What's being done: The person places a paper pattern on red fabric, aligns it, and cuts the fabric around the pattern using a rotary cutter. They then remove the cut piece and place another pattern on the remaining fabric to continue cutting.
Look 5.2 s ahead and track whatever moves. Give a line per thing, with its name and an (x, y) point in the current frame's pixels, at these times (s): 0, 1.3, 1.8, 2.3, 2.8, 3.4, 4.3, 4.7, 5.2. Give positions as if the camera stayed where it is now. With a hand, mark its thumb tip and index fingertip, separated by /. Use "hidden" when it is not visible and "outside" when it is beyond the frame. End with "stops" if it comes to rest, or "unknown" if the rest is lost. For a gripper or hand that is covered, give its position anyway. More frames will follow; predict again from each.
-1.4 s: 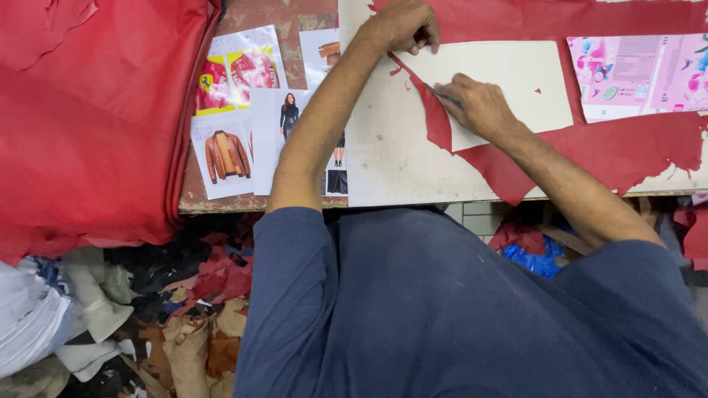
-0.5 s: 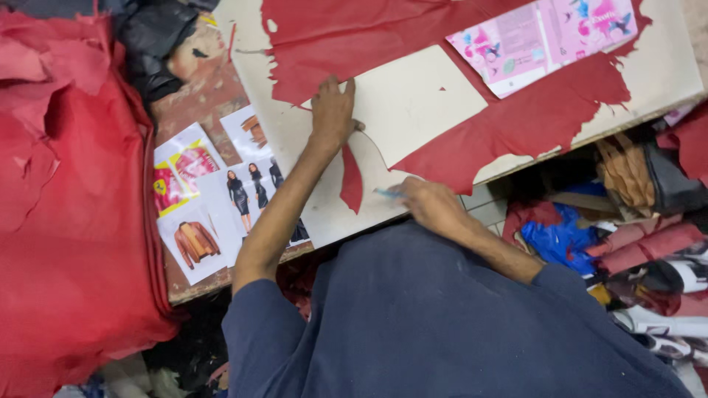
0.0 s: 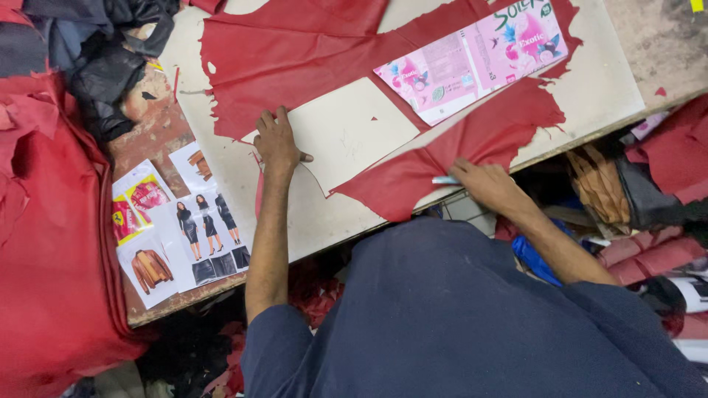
teal utility knife: (445, 180) (395, 63) (526, 11) (526, 37) hidden hidden hidden (656, 6) (656, 6)
white card pattern: (345, 133) (369, 107) (508, 75) (512, 101) outside outside stops
pink printed pattern: (473, 61) (473, 61) (473, 61) (464, 60) outside (703, 2) (703, 2) hidden hidden
large red leather hide: (304, 55) (304, 55) (304, 55) (304, 55) (304, 55) (304, 55) (304, 55) (335, 13) (326, 19)
long red leather panel: hidden (368, 149) (368, 149) (382, 106) (420, 94) (520, 5) hidden hidden hidden
left hand: (312, 160)/(282, 114) (318, 93)/(307, 71) (317, 144)/(296, 155) (303, 157)/(298, 162) (300, 172)/(284, 174) (440, 97)/(433, 82) outside (393, 24)/outside (397, 26)/(393, 20)
right hand: (470, 181)/(460, 172) (396, 71)/(386, 53) (522, 34)/(521, 7) (534, 71)/(528, 25) outside (592, 7)/outside outside (434, 26)/outside (401, 28)/(405, 20)

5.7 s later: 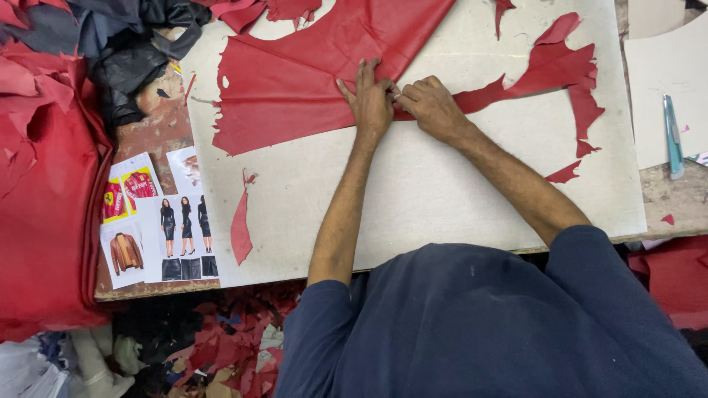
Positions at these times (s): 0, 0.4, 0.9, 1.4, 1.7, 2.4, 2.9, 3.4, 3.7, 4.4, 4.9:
large red leather hide: (326, 77) (321, 81) (326, 79) (323, 77) (321, 78) (341, 74) (355, 139) (354, 198) (346, 244) (393, 176) (383, 157)
left hand: (390, 97)/(394, 93) (392, 93)/(394, 92) (379, 88)/(379, 58) (388, 90)/(384, 83) (385, 89)/(382, 82) (278, 95)/(221, 102) (247, 180)/(236, 177) (250, 199)/(221, 196) (238, 243)/(241, 244) (252, 156)/(243, 157) (236, 158)/(232, 167)
right hand: (405, 101)/(396, 100) (407, 108)/(406, 110) (416, 105)/(415, 90) (395, 97)/(395, 92) (397, 102)/(390, 98) (477, 112)/(487, 90) (511, 217)/(486, 209) (494, 189)/(493, 147) (529, 261)/(526, 244) (425, 170)/(442, 125) (515, 135)/(559, 105)

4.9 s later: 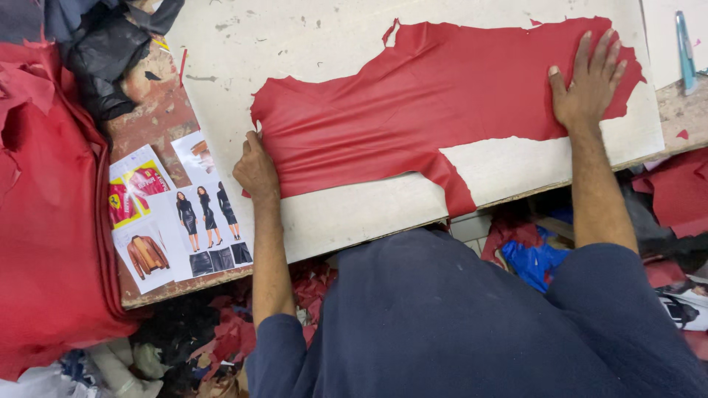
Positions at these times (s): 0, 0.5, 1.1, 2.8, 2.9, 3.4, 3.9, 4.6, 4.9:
large red leather hide: (437, 99) (433, 100) (451, 104) (491, 86) (491, 86) (491, 86) (491, 86) (448, 68) (462, 55)
long red leather panel: hidden hidden hidden hidden outside (638, 53) (457, 101) (431, 119) (433, 111)
left hand: (258, 131)/(254, 142) (253, 143)/(251, 144) (383, 167)/(383, 134) (619, 79)/(610, 42) (614, 40)/outside (480, 83)/(493, 55) (343, 167)/(344, 135) (272, 189)/(259, 187) (278, 184)/(268, 185)
right hand: (546, 65)/(589, 26) (535, 66)/(595, 37) (278, 215)/(251, 178) unknown

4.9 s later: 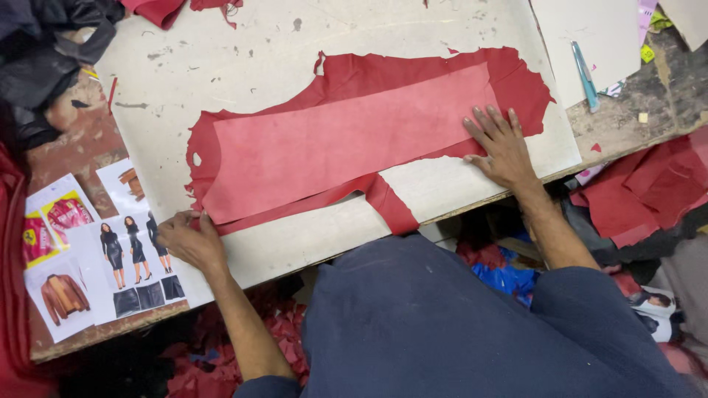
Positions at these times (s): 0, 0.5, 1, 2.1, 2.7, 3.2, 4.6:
large red leather hide: (365, 77) (350, 73) (342, 81) (338, 83) (341, 74) (356, 71) (361, 61)
left hand: (207, 213)/(195, 214) (200, 211)/(195, 210) (204, 212)/(196, 211) (191, 167)/(168, 154) (199, 115)/(195, 125) (197, 102)/(190, 111) (503, 130)/(515, 100)
right hand: (462, 158)/(466, 119) (457, 158)/(464, 113) (459, 157)/(464, 120) (462, 153)/(470, 124) (466, 151)/(468, 122) (466, 147)/(466, 117) (489, 35)/(495, 31)

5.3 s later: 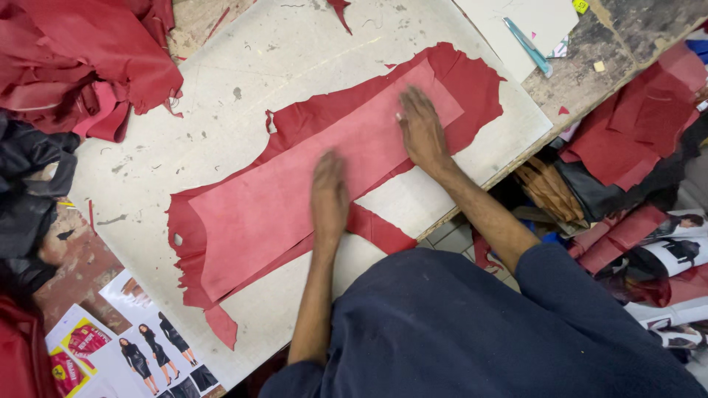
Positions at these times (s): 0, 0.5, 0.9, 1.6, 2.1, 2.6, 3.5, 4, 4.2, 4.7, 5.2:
left hand: (340, 184)/(342, 161) (293, 211)/(246, 198) (243, 216)/(204, 212) (186, 279)/(187, 289) (186, 278)/(162, 272) (303, 196)/(244, 188) (290, 198)/(223, 194) (272, 190)/(206, 189) stops
right hand: (401, 116)/(402, 92) (394, 118)/(420, 81) (392, 114)/(419, 74) (398, 114)/(423, 76) (395, 114)/(422, 76) (398, 114)/(422, 74) (395, 117)/(419, 76) (398, 120)/(420, 77) (404, 119)/(426, 76) stops

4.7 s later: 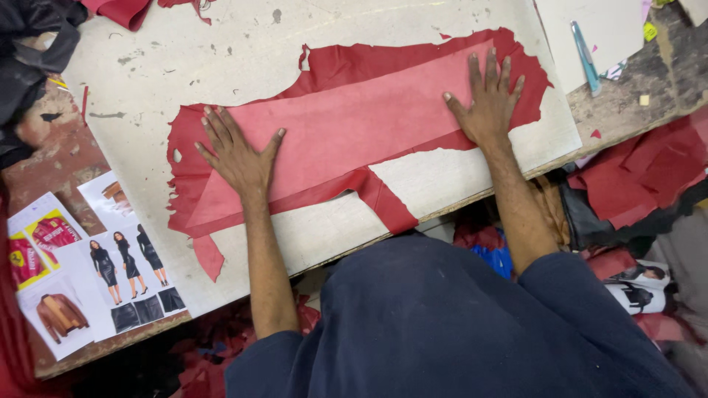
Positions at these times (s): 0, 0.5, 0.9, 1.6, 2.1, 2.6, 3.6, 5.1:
teal utility knife: (584, 55) (584, 55) (585, 37) (511, 42) (492, 40) (518, 150) (420, 75) (271, 88)
left hand: (286, 130)/(217, 109) (287, 125)/(217, 106) (421, 99)/(415, 66) (507, 92)/(505, 30) (500, 96)/(497, 31) (496, 98)/(492, 32) (296, 132)/(228, 116) (293, 138)/(217, 119)
right hand: (442, 95)/(473, 54) (450, 95)/(480, 51) (591, 50)/(613, 24) (534, 46)/(541, 44) (502, 40)/(510, 43) (536, 157)/(539, 150) (443, 83)/(430, 75) (275, 85)/(266, 87)

